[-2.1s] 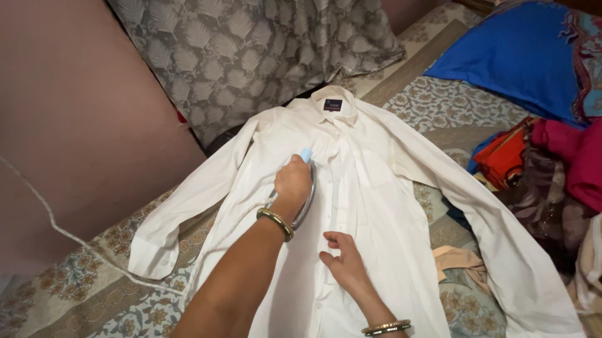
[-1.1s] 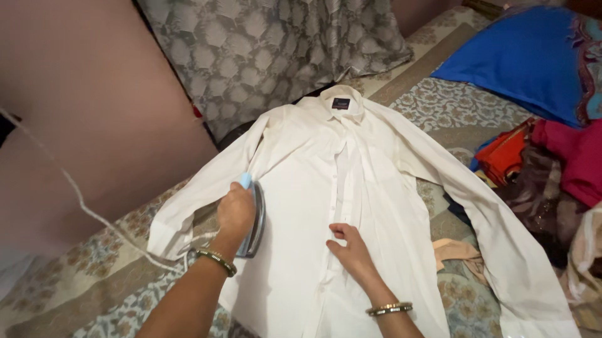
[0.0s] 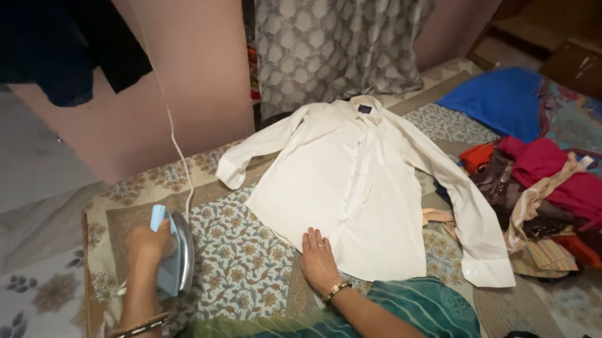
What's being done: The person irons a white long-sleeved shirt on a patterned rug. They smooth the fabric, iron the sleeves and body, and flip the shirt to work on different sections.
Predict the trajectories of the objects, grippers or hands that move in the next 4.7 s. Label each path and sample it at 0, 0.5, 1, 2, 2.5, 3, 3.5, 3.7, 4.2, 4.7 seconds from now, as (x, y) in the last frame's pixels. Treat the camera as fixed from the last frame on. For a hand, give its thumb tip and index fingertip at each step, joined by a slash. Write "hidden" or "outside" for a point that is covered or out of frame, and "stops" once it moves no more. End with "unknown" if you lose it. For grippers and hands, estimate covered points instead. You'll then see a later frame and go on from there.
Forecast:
light blue clothes iron: (174, 252) (188, 254) (239, 240) (363, 241) (329, 228) (270, 237) (253, 229) (245, 233) (269, 221) (294, 228)
left hand: (168, 222)/(149, 235) (187, 228)/(182, 238) (239, 214)/(236, 223) (375, 223)/(366, 219) (336, 208)/(326, 207) (270, 212)/(258, 213) (243, 228)/(234, 229) (235, 234)/(227, 235) (267, 215)/(256, 213) (293, 213)/(284, 214)
right hand: (306, 257)/(306, 234) (306, 261)/(305, 259) (317, 267)/(321, 238) (414, 256)/(421, 264) (422, 260)/(435, 259) (339, 234)/(349, 216) (360, 164)/(368, 163) (368, 159)/(371, 161) (364, 165)/(367, 161) (357, 199)/(346, 186)

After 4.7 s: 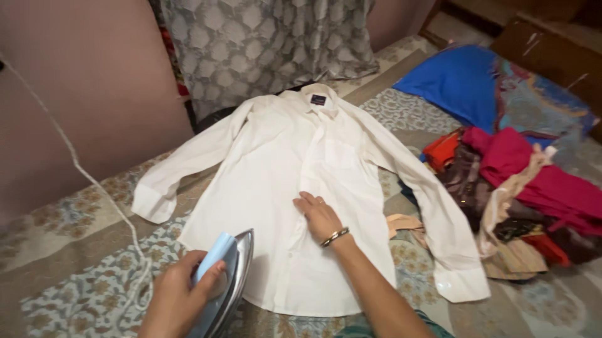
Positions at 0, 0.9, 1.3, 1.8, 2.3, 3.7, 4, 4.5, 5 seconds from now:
light blue clothes iron: (226, 282) (207, 284) (205, 287) (251, 288) (352, 289) (305, 216) (294, 250) (353, 281) (333, 316)
left hand: (221, 263)/(211, 261) (206, 265)/(191, 263) (202, 268)/(189, 266) (257, 270)/(245, 261) (365, 280)/(357, 268) (308, 195)/(302, 196) (296, 231)/(288, 227) (368, 273)/(355, 264) (347, 324)/(342, 308)
right hand: (312, 215)/(297, 200) (312, 213)/(309, 211) (303, 205)/(303, 204) (357, 219)/(352, 213) (384, 259)/(394, 267) (389, 263)/(398, 269) (387, 271)/(397, 275) (391, 291)/(401, 292) (392, 297)/(399, 295)

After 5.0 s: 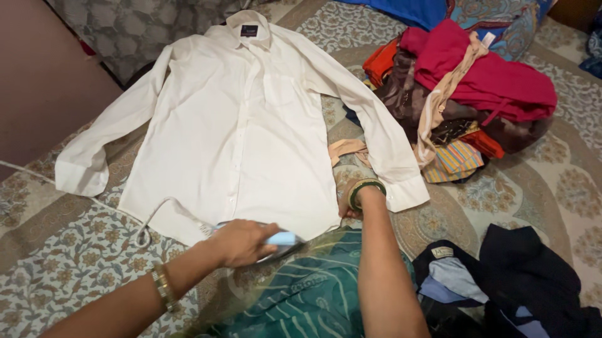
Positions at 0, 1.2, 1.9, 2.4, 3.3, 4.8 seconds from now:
light blue clothes iron: (265, 243) (304, 154) (260, 198) (305, 147) (269, 121) (278, 199)
left hand: (277, 247)/(277, 235) (315, 142)/(305, 141) (271, 183)/(265, 179) (315, 132)/(306, 131) (273, 98)/(264, 103) (290, 176)/(278, 176)
right hand: (341, 216)/(347, 213) (348, 144)/(349, 139) (330, 130)/(329, 118) (337, 132)/(333, 126) (325, 145)/(334, 148) (349, 193)/(354, 194)

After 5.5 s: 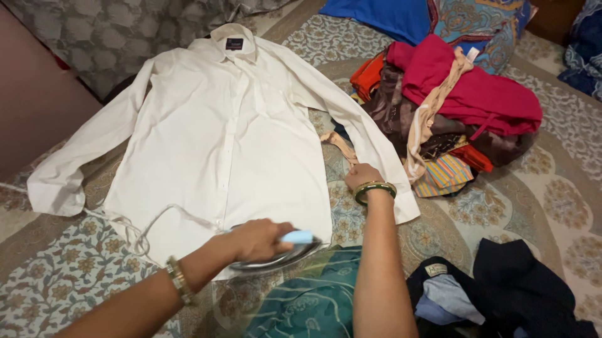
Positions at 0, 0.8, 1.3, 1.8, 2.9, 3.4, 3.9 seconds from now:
light blue clothes iron: (277, 249) (271, 256) (288, 225) (280, 150) (139, 304) outside outside
white long-sleeved shirt: (229, 148) (229, 148) (229, 148) (229, 148) (229, 148) (229, 148) (231, 160)
left hand: (294, 247)/(298, 234) (292, 257)/(294, 239) (305, 224)/(296, 214) (290, 130)/(280, 130) (137, 269)/(124, 264) outside outside
right hand: (349, 179)/(352, 184) (350, 175)/(353, 182) (347, 172)/(351, 174) (348, 178)/(348, 177) (290, 195)/(281, 187) (189, 307)/(167, 273) (203, 267)/(184, 253)

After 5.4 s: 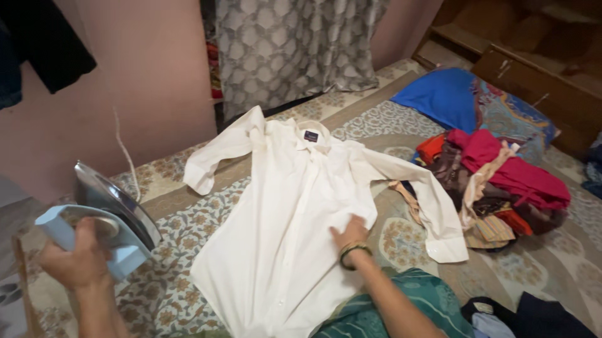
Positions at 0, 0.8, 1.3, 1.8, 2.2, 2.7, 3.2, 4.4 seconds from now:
light blue clothes iron: (105, 225) (110, 216) (113, 215) (121, 223) (109, 221) (120, 222) (242, 215) (279, 200)
white long-sleeved shirt: (299, 221) (299, 217) (301, 219) (306, 208) (309, 201) (299, 203) stops
left hand: (88, 220)/(90, 223) (88, 210)/(89, 213) (96, 210)/(95, 212) (102, 214)/(98, 221) (97, 216)/(89, 219) (111, 213)/(103, 221) (245, 190)/(236, 198) (286, 180)/(275, 181)
right hand: (326, 229)/(348, 217) (367, 262)/(368, 258) (353, 256)/(353, 254) (226, 220)/(222, 215) (225, 223)/(222, 218) (210, 245)/(194, 231) (339, 208)/(350, 193) (366, 196)/(374, 196)

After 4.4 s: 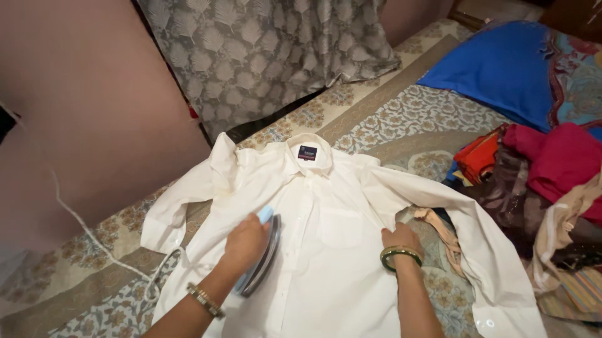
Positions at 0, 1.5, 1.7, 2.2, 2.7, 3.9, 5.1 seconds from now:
light blue clothes iron: (261, 252) (244, 194) (228, 209) (195, 264) (274, 198) (227, 205) (315, 239)
left hand: (268, 224)/(256, 226) (246, 174)/(238, 178) (228, 186)/(220, 190) (198, 232)/(185, 234) (276, 177)/(267, 180) (225, 184)/(219, 184) (319, 212)/(307, 216)
right hand: (385, 231)/(397, 227) (311, 249)/(320, 218) (312, 251)/(320, 218) (316, 257)/(322, 224) (316, 255)/(321, 221) (320, 252)/(323, 224) (392, 211)/(387, 205)

